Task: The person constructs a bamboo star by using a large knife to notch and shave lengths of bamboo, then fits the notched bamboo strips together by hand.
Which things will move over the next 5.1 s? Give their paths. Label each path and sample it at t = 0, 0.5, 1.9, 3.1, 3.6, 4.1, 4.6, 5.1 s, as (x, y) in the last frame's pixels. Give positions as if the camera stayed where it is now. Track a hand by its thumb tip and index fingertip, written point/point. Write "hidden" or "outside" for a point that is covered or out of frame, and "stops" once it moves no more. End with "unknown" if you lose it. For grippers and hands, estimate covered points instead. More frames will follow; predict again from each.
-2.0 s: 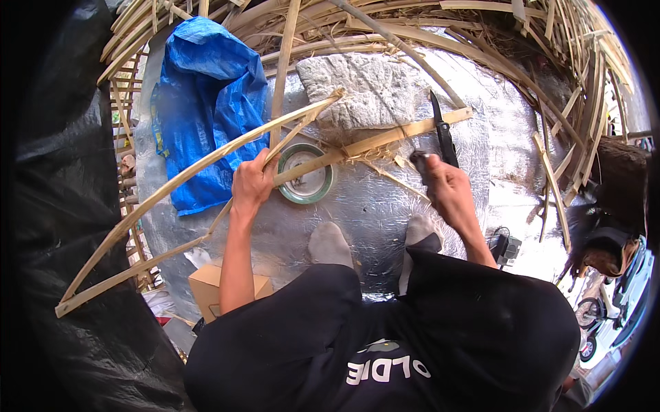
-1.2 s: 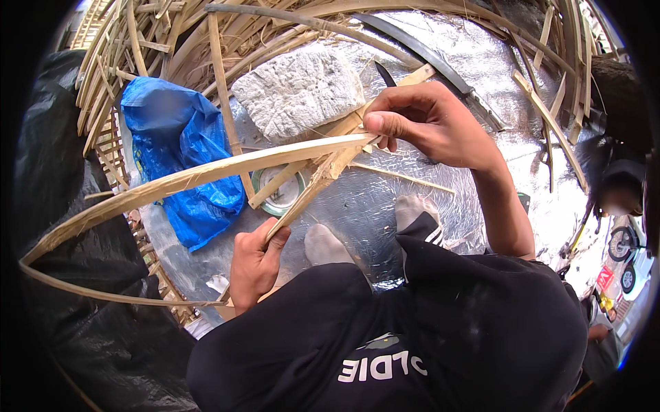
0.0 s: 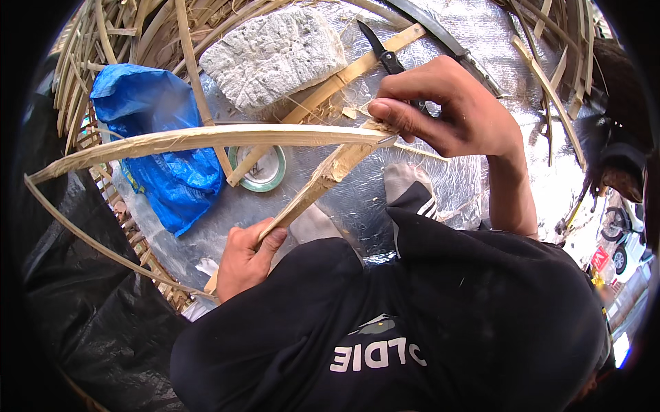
triangular bamboo strip frame: (196, 138) (210, 146) (220, 126) (182, 132) (184, 129) (193, 117) (176, 128) (177, 147)
large machete knife: (445, 39) (445, 39) (445, 39) (445, 39) (445, 39) (429, 23) (385, 34) (334, 55)
left hand: (286, 230)/(279, 241) (292, 240)/(284, 250) (282, 222)/(283, 255) (278, 202)/(282, 233) (272, 194)/(278, 225) (251, 182)/(258, 216) (269, 160)/(280, 172) (277, 152)/(273, 151)
right hand: (380, 117)/(385, 117) (392, 131)/(392, 153) (347, 122)/(346, 74) (322, 86)/(324, 74) (324, 80)/(324, 61) (455, 74)/(489, 69) (445, 105)/(417, 128) (389, 120)/(391, 142)

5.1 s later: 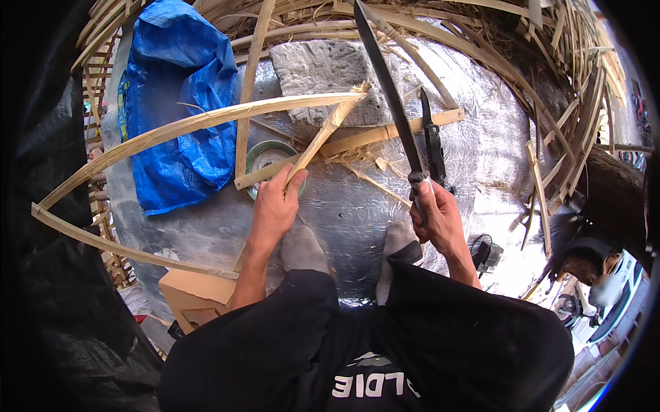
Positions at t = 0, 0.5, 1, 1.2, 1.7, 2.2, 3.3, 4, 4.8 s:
triangular bamboo strip frame: (201, 122) (197, 138) (196, 148) (194, 156) (202, 168) (208, 181) (197, 160) (192, 131) (175, 111)
large machete knife: (397, 108) (391, 103) (377, 98) (422, 76) (406, 77) (404, 78) (378, 71) (430, 72) (444, 64)
left hand: (303, 172)/(294, 169) (304, 172)/(297, 175) (301, 172)/(295, 170) (299, 174)/(293, 174) (299, 171)/(293, 169) (301, 170)/(294, 166) (296, 161)/(287, 159) (295, 158)/(286, 160) (278, 142)/(271, 150)
right hand: (422, 182)/(412, 200) (430, 160)/(426, 183) (417, 140)/(424, 174) (457, 124)/(445, 162) (444, 118)/(441, 157) (440, 119)/(436, 152) (421, 102)/(436, 122) (460, 91)/(435, 139) (473, 107)/(456, 159)

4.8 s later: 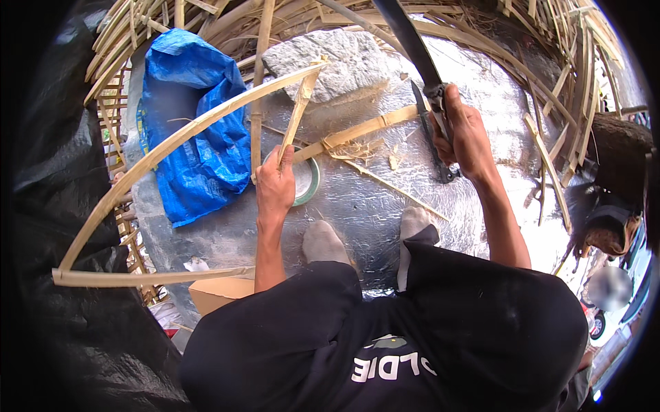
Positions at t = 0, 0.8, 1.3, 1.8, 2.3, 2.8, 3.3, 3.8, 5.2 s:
triangular bamboo strip frame: (196, 127) (191, 98) (192, 114) (191, 114) (219, 117) (233, 126) (243, 134) (275, 83) (257, 84)
large machete knife: (418, 51) (308, 46) (286, 43) (284, 59) (332, 49) (358, 70) (330, 89) (415, 44) (372, 60)
left hand: (290, 145)/(286, 155) (258, 127)/(263, 152) (266, 134)/(271, 161) (267, 140)/(271, 163) (288, 165)/(290, 190) (298, 173)/(299, 201) (301, 179)/(304, 206) (338, 146)/(332, 179) (324, 138)/(317, 168)
right hand: (450, 83)/(447, 135) (348, 82)/(367, 118) (329, 54)/(362, 87) (322, 66)/(360, 99) (377, 81)/(390, 124) (395, 110)/(401, 151) (368, 114)/(386, 153) (437, 91)/(418, 128) (398, 79)/(415, 118)

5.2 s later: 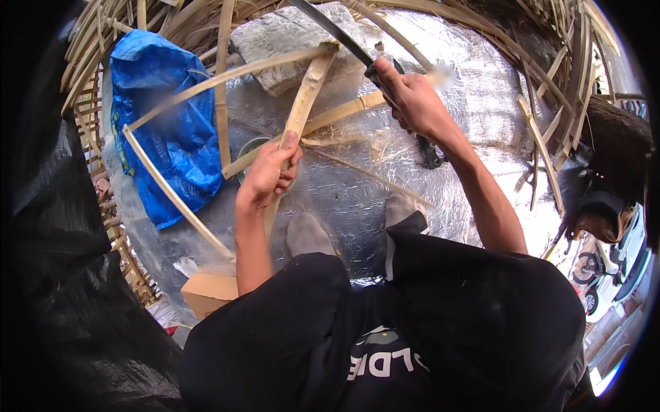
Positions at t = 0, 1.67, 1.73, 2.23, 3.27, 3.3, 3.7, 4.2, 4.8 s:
triangular bamboo strip frame: (222, 78) (227, 81) (228, 78) (221, 71) (206, 163) (202, 165) (183, 169) (199, 185) (192, 168)
large machete knife: (346, 42) (412, 33) (385, 42) (356, 45) (374, 23) (371, 22) (319, 11) (312, 30) (304, 24)
left hand: (298, 129)/(293, 161) (295, 132)/(288, 163) (293, 129)/(287, 161) (299, 124)/(293, 154) (271, 119)/(262, 128) (271, 120)/(263, 128) (272, 119)/(266, 130) (273, 118)/(268, 128) (273, 112)/(267, 122)
right hand: (376, 63)/(397, 105) (412, 29)/(416, 92) (394, 41)/(404, 97) (373, 62)/(396, 101) (412, 71)/(414, 112) (411, 70)/(413, 111) (358, 37)/(384, 87) (353, 45)/(386, 84) (344, 40)/(387, 81)

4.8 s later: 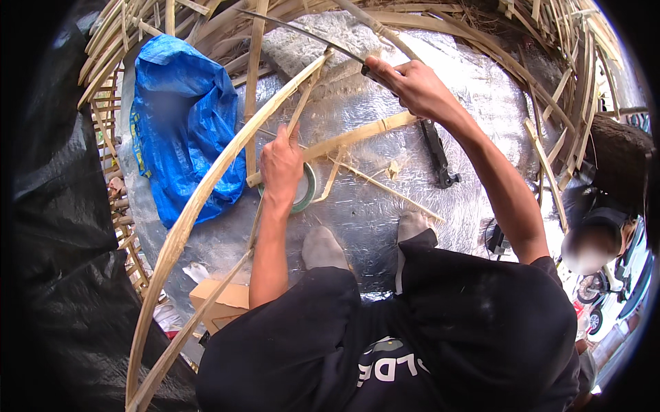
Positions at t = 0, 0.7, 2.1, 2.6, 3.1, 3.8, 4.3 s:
triangular bamboo strip frame: (214, 175) (209, 167) (173, 143) (212, 87) (204, 85) (151, 59) (144, 105)
large machete knife: (332, 45) (332, 30) (388, 18) (392, 47) (354, 61) (359, 75) (321, 83)
left hand: (297, 128)/(289, 136) (295, 128)/(289, 137) (273, 120)/(265, 136) (239, 160)/(242, 200) (234, 153)/(212, 167) (232, 49)/(171, 60) (223, 73)/(170, 99)
right hand: (370, 63)/(406, 104) (368, 59)/(379, 92) (423, 53)/(428, 104) (437, 105)/(437, 150) (385, 118)/(395, 152) (400, 129)/(409, 163) (353, 127)/(365, 164)

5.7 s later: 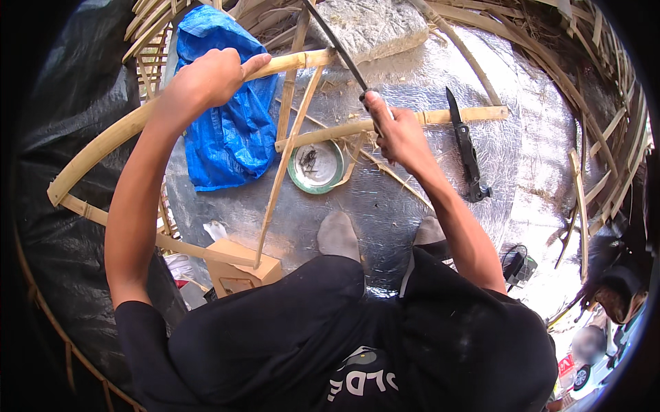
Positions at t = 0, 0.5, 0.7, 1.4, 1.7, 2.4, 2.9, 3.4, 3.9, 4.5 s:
triangular bamboo strip frame: (180, 91) (173, 95) (174, 99) (163, 143) (158, 124) (155, 33) (156, 40) (154, 44) (239, 172) (127, 94)
large machete knife: (345, 59) (349, 53) (359, 43) (387, 78) (411, 65) (388, 58) (352, 55) (341, 73) (348, 75) (394, 59)
left hand: (265, 59)/(222, 79) (272, 62)/(233, 70) (273, 65)/(225, 79) (224, 108)/(183, 140) (230, 83)/(191, 111) (259, 23)/(232, 34) (254, 33)/(226, 44) (255, 33)/(217, 52) (276, 50)/(256, 55) (182, 43)/(168, 57)
right hand: (370, 97)/(384, 137) (375, 88)/(391, 132) (376, 81)/(386, 127) (413, 141)/(417, 174) (435, 132)/(431, 168) (420, 116)/(417, 156) (375, 102)/(376, 137) (364, 119)/(373, 147) (380, 120)/(390, 155) (424, 128)/(421, 163)

